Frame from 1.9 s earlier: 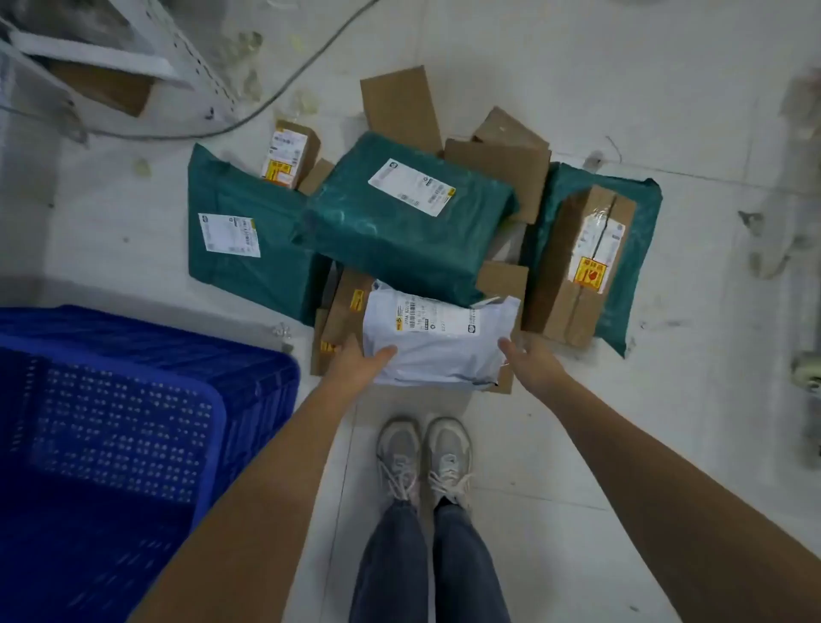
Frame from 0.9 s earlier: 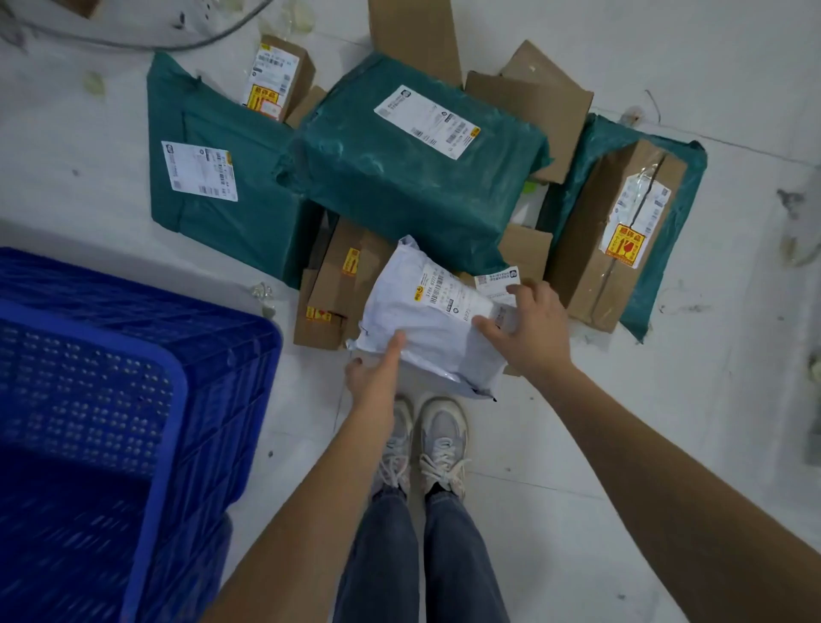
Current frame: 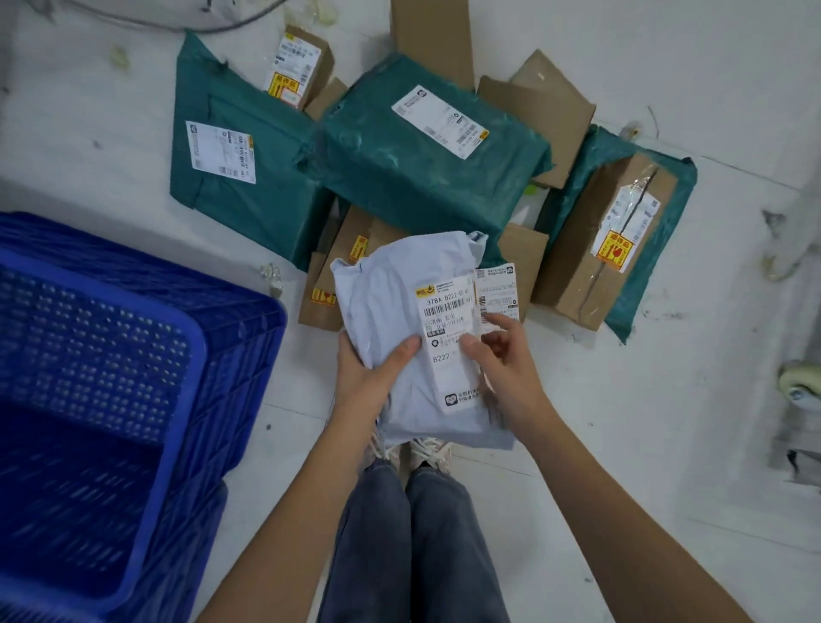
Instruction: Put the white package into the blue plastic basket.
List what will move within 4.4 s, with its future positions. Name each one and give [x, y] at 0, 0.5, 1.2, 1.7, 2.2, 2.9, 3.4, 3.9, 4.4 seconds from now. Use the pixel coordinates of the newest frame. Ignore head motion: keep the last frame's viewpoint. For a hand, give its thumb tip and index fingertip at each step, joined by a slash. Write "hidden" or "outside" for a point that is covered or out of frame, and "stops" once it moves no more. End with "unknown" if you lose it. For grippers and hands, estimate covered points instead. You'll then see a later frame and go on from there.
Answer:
white plastic mailer package: [423, 340] [342, 352] outside outside outside [134, 515] [150, 500] [161, 509] [161, 509]
left hand: [422, 339]/[370, 315] [289, 361]/[283, 355] outside outside outside [89, 559]/[100, 548] [122, 548]/[124, 539] outside outside
right hand: [458, 338]/[472, 318] [352, 344]/[380, 299] outside outside outside [112, 543]/[114, 510] [142, 538]/[155, 508] outside outside/[39, 553]

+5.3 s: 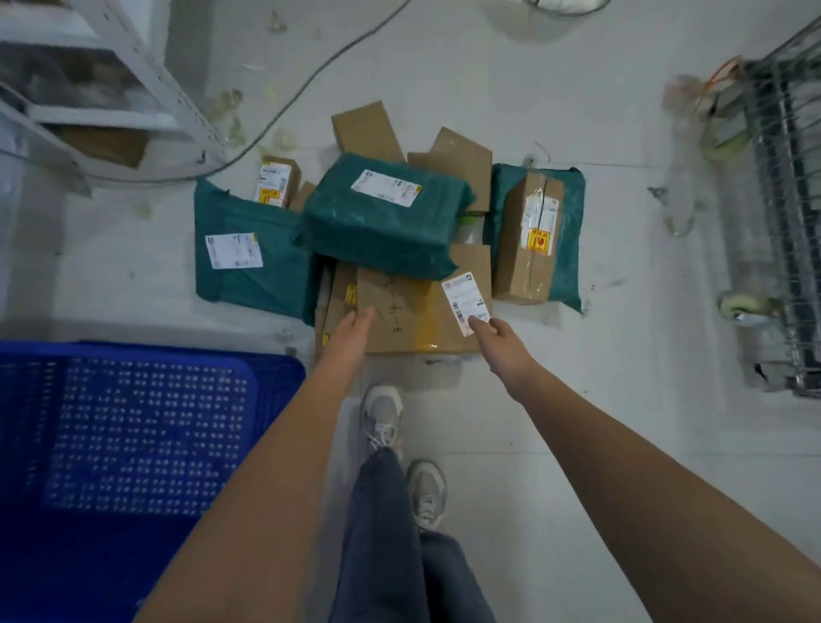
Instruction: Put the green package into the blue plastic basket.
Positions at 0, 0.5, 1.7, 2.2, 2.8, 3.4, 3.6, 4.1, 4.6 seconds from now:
green plastic mailer package: [385, 212] [385, 212] [404, 184] outside hidden hidden hidden hidden outside
left hand: [367, 302]/[356, 310] [353, 217]/[331, 252] [324, 177]/[313, 187] [152, 52]/[133, 21] unknown
right hand: [473, 316]/[482, 313] [457, 232]/[465, 250] [462, 175]/[496, 168] outside unknown

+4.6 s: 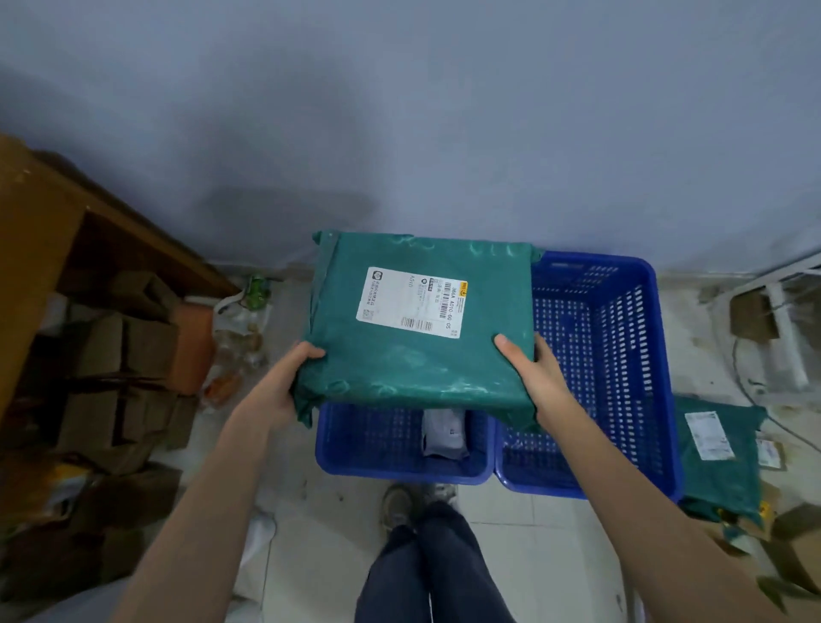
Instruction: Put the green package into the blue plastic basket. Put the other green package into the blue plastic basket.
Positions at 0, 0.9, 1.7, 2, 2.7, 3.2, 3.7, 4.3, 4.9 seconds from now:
green plastic mailer package: [421, 321] [412, 312] [405, 333] [403, 319] [405, 311] stops
left hand: [332, 352]/[339, 346] [370, 313]/[363, 311] [380, 357]/[378, 366] [378, 338]/[383, 338] [395, 357]/[399, 364] [412, 339]/[407, 345] [505, 389]/[496, 391] [726, 608]/[716, 608] outside
right hand: [493, 337]/[509, 325] [443, 326]/[453, 310] [438, 366]/[445, 370] [424, 343]/[424, 343] [429, 349]/[422, 355] [471, 350]/[497, 336] [587, 467]/[607, 480] outside outside

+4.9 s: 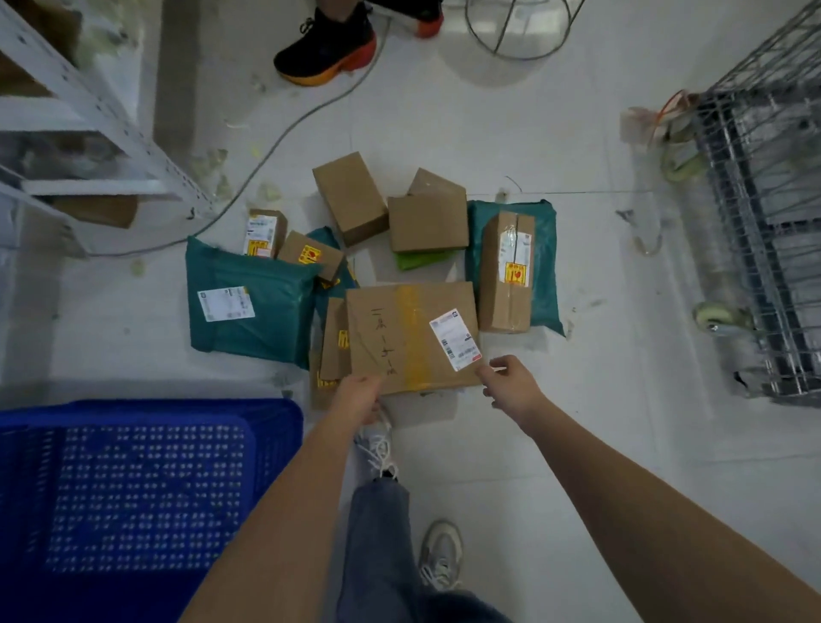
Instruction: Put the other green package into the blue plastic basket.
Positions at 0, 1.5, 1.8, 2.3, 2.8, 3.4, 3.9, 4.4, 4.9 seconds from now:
green plastic mailer package: [250, 306] [238, 307] [241, 313] [222, 286] [246, 305] [183, 358] outside outside outside
left hand: [378, 371]/[382, 385] [272, 338]/[269, 358] [269, 345]/[264, 367] [230, 343]/[211, 360] [228, 347]/[220, 351] [116, 437]/[127, 414] outside outside outside
right hand: [474, 363]/[486, 363] [264, 297]/[278, 274] [266, 300]/[271, 275] [262, 292]/[286, 262] [293, 338]/[319, 317] [237, 268]/[265, 276] [32, 481]/[102, 461] outside outside

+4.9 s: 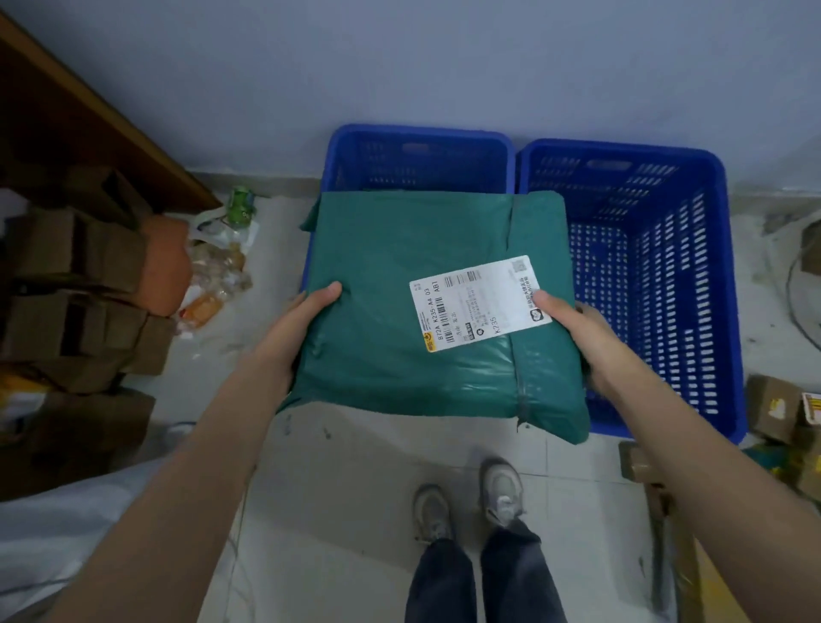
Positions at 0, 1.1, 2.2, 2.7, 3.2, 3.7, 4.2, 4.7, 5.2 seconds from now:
green plastic mailer package: [439, 308] [406, 255] [404, 243] [403, 213] [396, 221] [396, 221] [396, 221] [396, 221] hidden
left hand: [343, 286]/[348, 294] [348, 211]/[344, 230] [358, 259]/[335, 268] [363, 229]/[365, 233] [366, 240]/[363, 259] [402, 271]/[392, 283] [470, 300]/[452, 297] [661, 463]/[646, 459] outside
right hand: [527, 299]/[520, 305] [431, 234]/[455, 233] [449, 258]/[470, 278] [415, 234]/[419, 239] [426, 271]/[429, 280] [428, 281]/[445, 271] [535, 341]/[560, 349] [735, 611]/outside outside

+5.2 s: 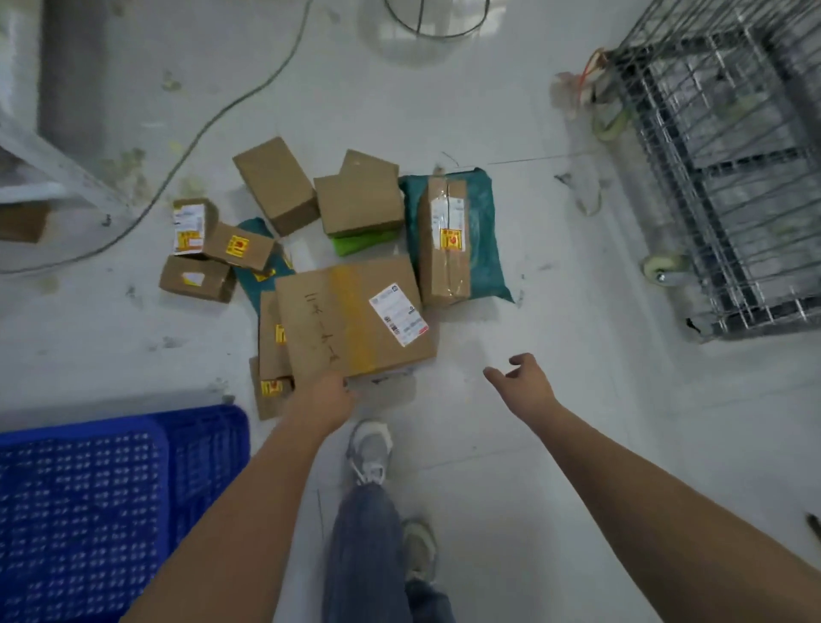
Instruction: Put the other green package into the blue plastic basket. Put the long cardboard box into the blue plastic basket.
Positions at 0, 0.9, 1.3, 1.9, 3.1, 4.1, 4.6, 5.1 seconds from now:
long cardboard box with fragile sticker: [445, 240] [447, 238] [451, 240] [466, 224] [383, 295] outside outside outside
left hand: [353, 388]/[346, 400] [452, 263]/[436, 264] [454, 261]/[438, 261] [450, 229]/[427, 229] [388, 349]/[347, 323] outside outside outside
right hand: [484, 367]/[510, 363] [463, 259]/[471, 267] [455, 258]/[471, 262] [460, 241]/[467, 259] [406, 307]/[397, 287] outside outside outside

